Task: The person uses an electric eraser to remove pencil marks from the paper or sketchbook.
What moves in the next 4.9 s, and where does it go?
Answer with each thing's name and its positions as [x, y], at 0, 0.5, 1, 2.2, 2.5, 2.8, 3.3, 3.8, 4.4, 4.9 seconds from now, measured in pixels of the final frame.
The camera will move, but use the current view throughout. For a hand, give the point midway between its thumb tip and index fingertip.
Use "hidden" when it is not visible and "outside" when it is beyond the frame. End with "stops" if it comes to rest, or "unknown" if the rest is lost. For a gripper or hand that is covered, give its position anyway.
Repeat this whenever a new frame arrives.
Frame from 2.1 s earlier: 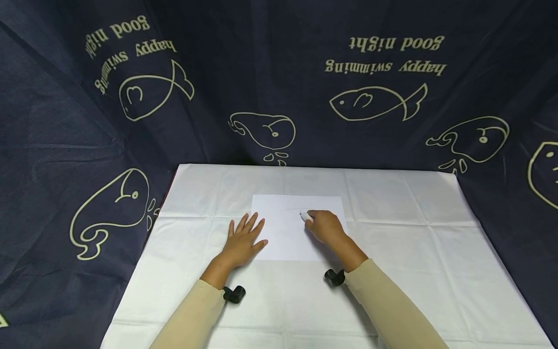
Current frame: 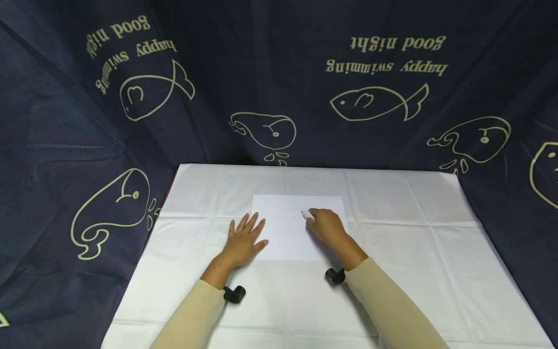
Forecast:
white electric eraser: [308, 214] [307, 214] [308, 213] [312, 213] [318, 213] [323, 213] [328, 213] [326, 213] [321, 213] [318, 213]
right hand: [315, 215] [314, 215] [315, 214] [319, 213] [325, 212] [329, 213] [334, 212] [333, 213] [328, 213] [325, 213]

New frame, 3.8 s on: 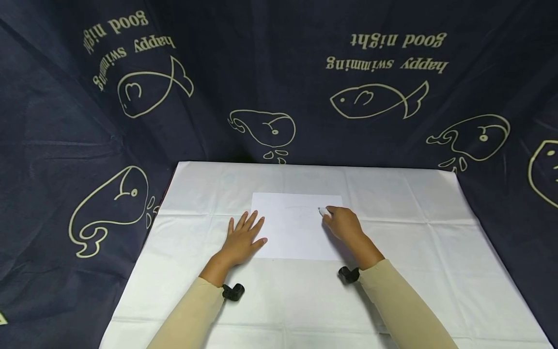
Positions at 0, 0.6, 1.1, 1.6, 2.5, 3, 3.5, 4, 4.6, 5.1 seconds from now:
white electric eraser: [325, 211] [320, 211] [317, 211] [317, 210] [314, 212] [313, 211] [313, 210] [313, 211] [309, 210] [306, 211]
right hand: [332, 211] [327, 211] [324, 211] [323, 210] [321, 211] [320, 210] [321, 210] [320, 211] [316, 211] [314, 211]

